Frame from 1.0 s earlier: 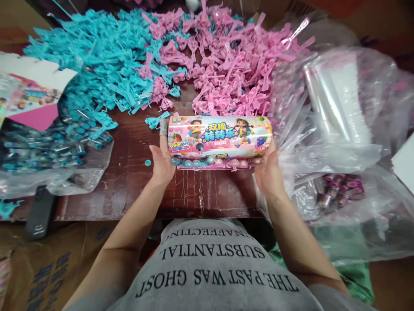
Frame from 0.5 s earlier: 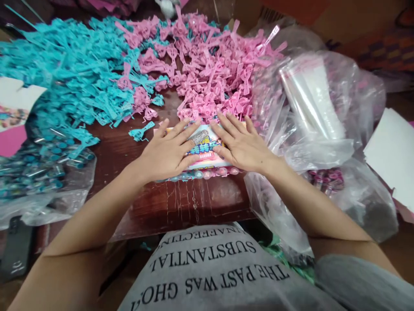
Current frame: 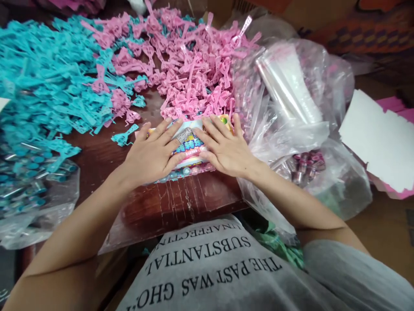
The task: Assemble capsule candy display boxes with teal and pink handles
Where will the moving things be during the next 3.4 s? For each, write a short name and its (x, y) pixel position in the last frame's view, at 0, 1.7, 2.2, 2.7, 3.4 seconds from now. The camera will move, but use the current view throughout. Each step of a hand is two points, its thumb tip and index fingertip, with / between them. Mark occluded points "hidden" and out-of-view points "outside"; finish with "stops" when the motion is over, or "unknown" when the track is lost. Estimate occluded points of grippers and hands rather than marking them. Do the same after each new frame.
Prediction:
filled colorful candy display box: (188, 151) (189, 180) stops

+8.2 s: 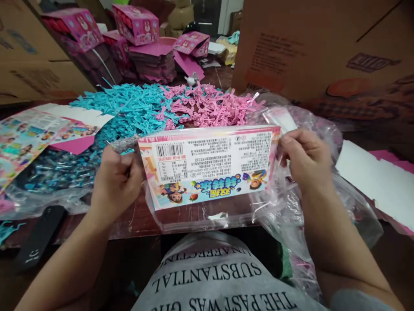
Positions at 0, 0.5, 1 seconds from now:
filled colorful candy display box: (208, 166) (210, 178) (209, 189)
clear plastic wrapping bag: (210, 180) (208, 185) (206, 191)

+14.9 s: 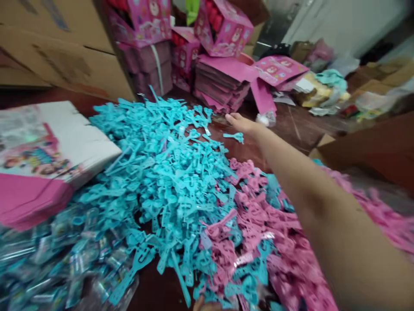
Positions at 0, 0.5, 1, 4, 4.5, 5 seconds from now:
pile of teal plastic handles: (165, 168) (159, 180) (154, 187) stops
pile of pink plastic handles: (291, 242) (291, 242) (344, 286) hidden hidden hidden
right hand: (222, 114)/(226, 113) (151, 147)/(161, 147) outside unknown

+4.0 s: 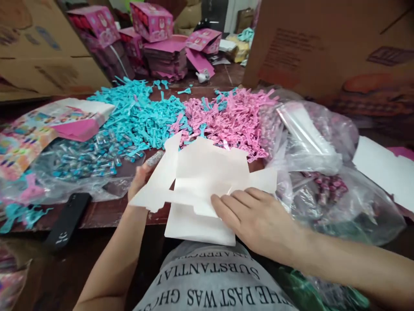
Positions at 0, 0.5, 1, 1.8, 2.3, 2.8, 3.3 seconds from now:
folding printed display carton with white inside: (204, 188) (208, 196) (213, 194) (209, 192) (199, 195) (197, 166) (215, 176)
left hand: (138, 164)/(162, 156) (154, 163)/(176, 168) (188, 182)/(179, 164) (177, 172)/(179, 168) (189, 199)/(186, 190) (229, 188)/(232, 181) (205, 197)/(203, 193)
right hand: (228, 203)/(214, 194) (223, 225)/(227, 218) (224, 192)/(219, 188) (225, 182)/(222, 182) (212, 185)/(215, 184) (237, 225)/(223, 219) (218, 195)/(221, 191)

